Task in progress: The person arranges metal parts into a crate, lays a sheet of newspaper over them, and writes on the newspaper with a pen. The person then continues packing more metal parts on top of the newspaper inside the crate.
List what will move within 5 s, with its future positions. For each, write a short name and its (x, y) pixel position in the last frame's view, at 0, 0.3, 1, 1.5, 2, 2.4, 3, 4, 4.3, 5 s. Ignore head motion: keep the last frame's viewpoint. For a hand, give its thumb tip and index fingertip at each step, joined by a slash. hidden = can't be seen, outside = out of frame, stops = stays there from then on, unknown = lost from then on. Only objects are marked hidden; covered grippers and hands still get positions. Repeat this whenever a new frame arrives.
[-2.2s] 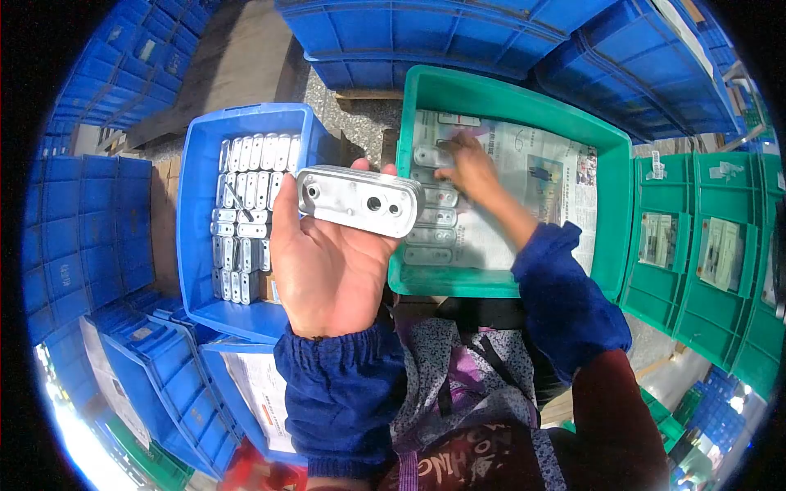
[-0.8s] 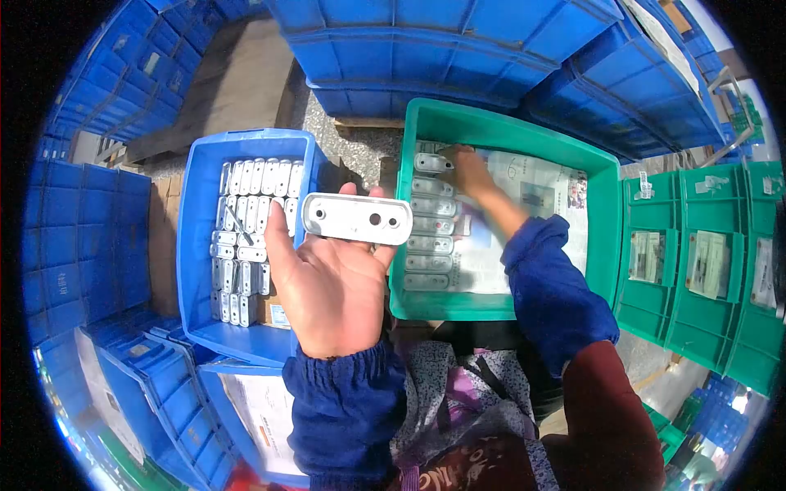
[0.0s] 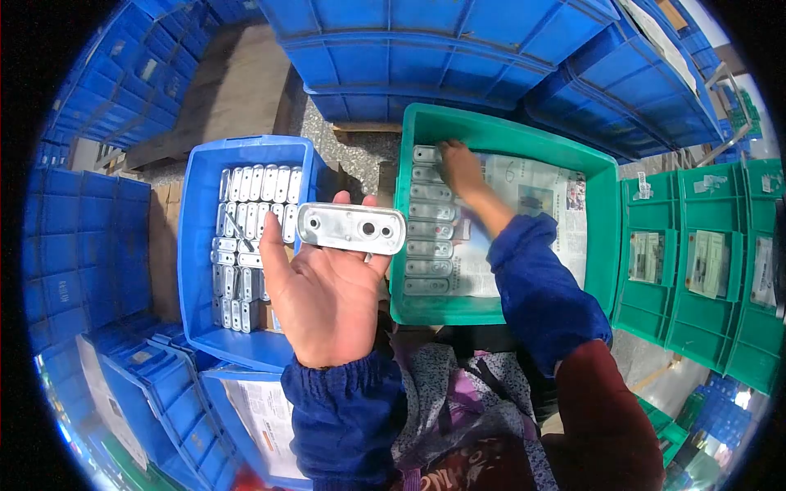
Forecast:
stack of oblong metal plates: (351, 228) (355, 226) (374, 233) (383, 226) (397, 231) (377, 221) (459, 225) (478, 222) (477, 212) (474, 197)
stack of oblong metal plates: (434, 155) (439, 151) (475, 281) (475, 251) stops
left hand: (264, 216)/(332, 196) (273, 213)/(333, 190) (296, 217)/(364, 199) (306, 208)/(364, 191) (320, 212)/(377, 196) (298, 201)/(364, 188) (406, 198)/(440, 187) (389, 202)/(404, 185) (380, 204)/(399, 186) (223, 290)/(225, 285)
right hand: (446, 161)/(439, 148) (451, 164)/(448, 145) (484, 293)/(481, 273) (482, 268)/(479, 243) (476, 235)/(474, 214) (454, 156)/(459, 154) (459, 256)/(458, 197) (482, 235)/(481, 211) (482, 225)/(480, 201) (509, 258)/(514, 234)

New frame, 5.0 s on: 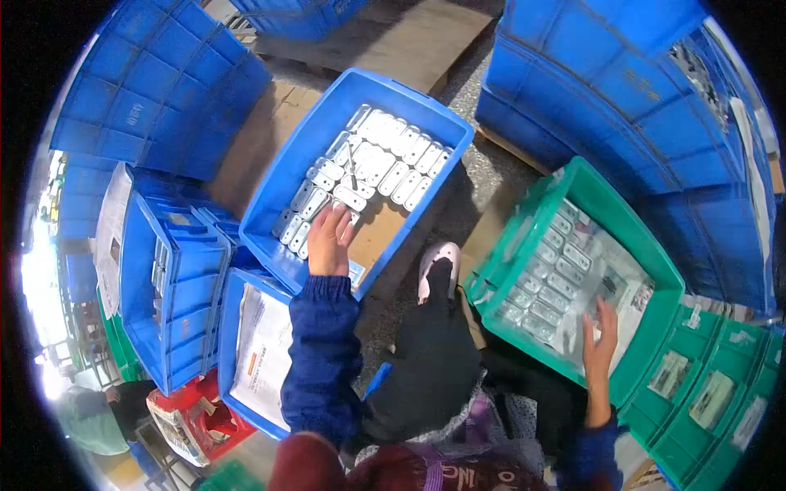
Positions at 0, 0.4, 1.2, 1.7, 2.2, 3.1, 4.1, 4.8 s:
stack of oblong metal plates: hidden (334, 219) (337, 220) (334, 218) (324, 230) (624, 296) (603, 231) (602, 234)
stack of oblong metal plates: hidden hidden hidden hidden hidden (682, 287) (588, 239) (604, 232)
left hand: (336, 208)/(334, 204) (327, 219)/(336, 234) (328, 221)/(339, 224) (330, 220)/(334, 228) (315, 238)/(321, 228) (630, 240)/(625, 272) (561, 179)/(599, 208) (574, 186)/(595, 210)
right hand: (587, 319)/(600, 302) (574, 340)/(580, 331) (577, 342)/(576, 336) (577, 343)/(576, 336) (568, 332)/(580, 317) (670, 309)/(684, 283) (587, 252)/(595, 236) (600, 248)/(609, 232)

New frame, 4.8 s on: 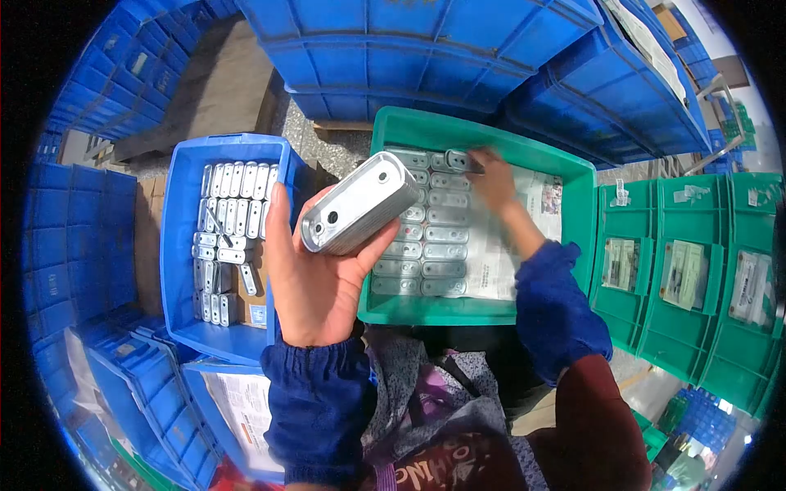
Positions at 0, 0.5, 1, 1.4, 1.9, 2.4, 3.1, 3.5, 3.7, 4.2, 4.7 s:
stack of oblong metal plates: (359, 204) (373, 215) (378, 206) (386, 205) (404, 210) (422, 215) (475, 261) (430, 223) (435, 231) stops
stack of oblong metal plates: (464, 161) (487, 284) (491, 273) (489, 251) stops
stack of oblong metal plates: hidden hidden hidden hidden hidden hidden (490, 260) (505, 224) (490, 234) (492, 224) (491, 223)
left hand: (272, 192)/(349, 179) (287, 196)/(366, 190) (297, 185)/(372, 182) (302, 183)/(378, 183) unknown
right hand: (467, 179)/(469, 158) (494, 294)/(490, 274) (496, 284)/(495, 268) (494, 268)/(493, 245) (499, 266)/(505, 248) (504, 269)/(506, 241) (497, 276)/(497, 234) (507, 238)/(511, 213) (495, 245)/(496, 224) (500, 235)/(497, 213) (498, 233)/(494, 210)

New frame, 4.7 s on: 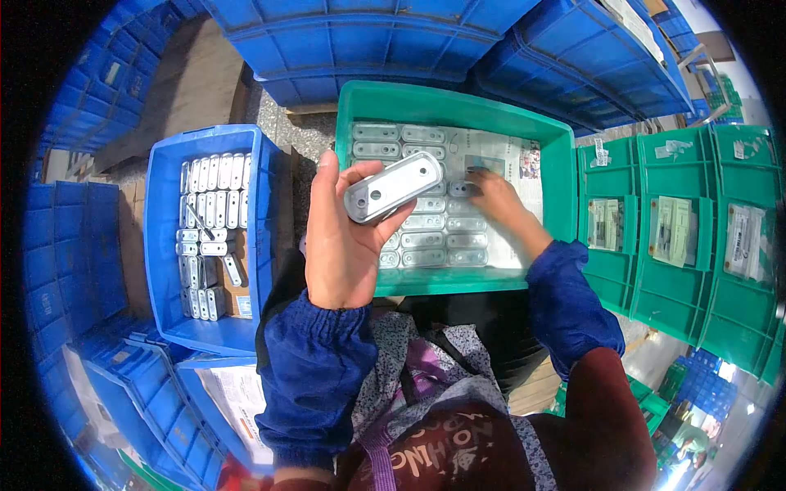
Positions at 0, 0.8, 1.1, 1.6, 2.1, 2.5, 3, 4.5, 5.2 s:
stack of oblong metal plates: (393, 187) (389, 184) (388, 183) (390, 183) (392, 184) (401, 186) (475, 235) (507, 242) (505, 212)
stack of oblong metal plates: (467, 189) (466, 155) (467, 155) (467, 157) (466, 139) stops
left hand: (323, 155)/(377, 167) (320, 153)/(373, 167) (318, 151)/(372, 166) (320, 152)/(374, 166) (325, 152)/(376, 167) (340, 155)/(389, 166) (470, 205)/(448, 204) (475, 209)/(470, 192) (435, 210)/(436, 186)
right hand: (476, 199)/(469, 177) (472, 167)/(469, 150) (473, 166)/(470, 147) (475, 167)/(468, 144) (476, 151)/(468, 130) (474, 148)/(473, 125) (486, 253)/(477, 217) (513, 245)/(510, 235) (511, 225)/(504, 200)

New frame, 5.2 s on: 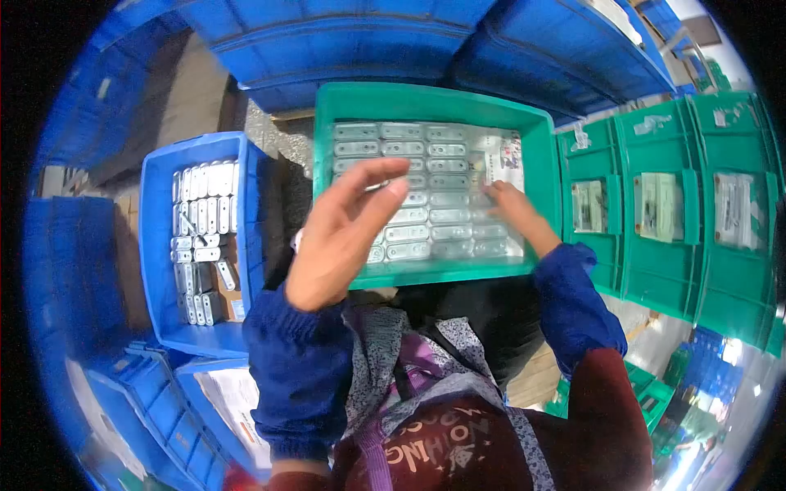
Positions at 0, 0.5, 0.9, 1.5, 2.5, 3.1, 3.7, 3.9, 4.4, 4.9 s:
stack of oblong metal plates: (226, 275) (226, 275) (229, 271) (234, 277) (489, 181) (487, 166) (487, 152) (488, 150) (484, 137) (512, 147)
left hand: (392, 190)/(397, 169) (218, 281)/(223, 291) (236, 272)/(224, 277) (235, 298)/(221, 266) (419, 180)/(414, 136) (416, 184)/(407, 142) (407, 183)/(403, 140) (405, 184)/(399, 141) (406, 185)/(401, 142) (409, 190)/(405, 149)
right hand: (495, 214)/(486, 190) (498, 201)/(506, 184) (510, 233)/(516, 217) (348, 262)/(321, 209) (504, 186)/(494, 172) (503, 173)/(493, 155) (498, 161)/(491, 140) (499, 158)/(493, 138) (493, 148)/(493, 129) (499, 155)/(519, 152)

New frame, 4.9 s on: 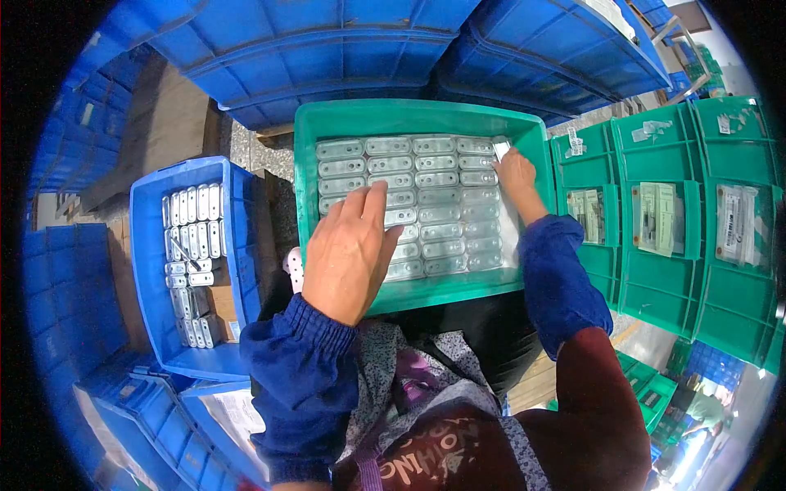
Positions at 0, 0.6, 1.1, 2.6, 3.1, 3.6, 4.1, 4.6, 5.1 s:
stack of oblong metal plates: (504, 155) (507, 202) (506, 196) hidden hidden hidden hidden hidden hidden
stack of oblong metal plates: hidden hidden (215, 287) (515, 236) (507, 237) hidden hidden hidden hidden
left hand: (392, 228)/(385, 184) (255, 244)/(228, 196) (212, 273)/(220, 285) (443, 272)/(429, 257) (420, 259)/(409, 248) (414, 265)/(399, 259) (416, 263)/(404, 254) (417, 264)/(407, 250) (410, 267)/(397, 257)
right hand: (490, 164)/(511, 159) (493, 207)/(518, 206) (505, 212)/(521, 201) (518, 229)/(520, 219) (503, 233)/(504, 234) (500, 200)/(508, 184) (496, 176)/(503, 160) (442, 160)/(438, 154) (431, 160)/(420, 152)

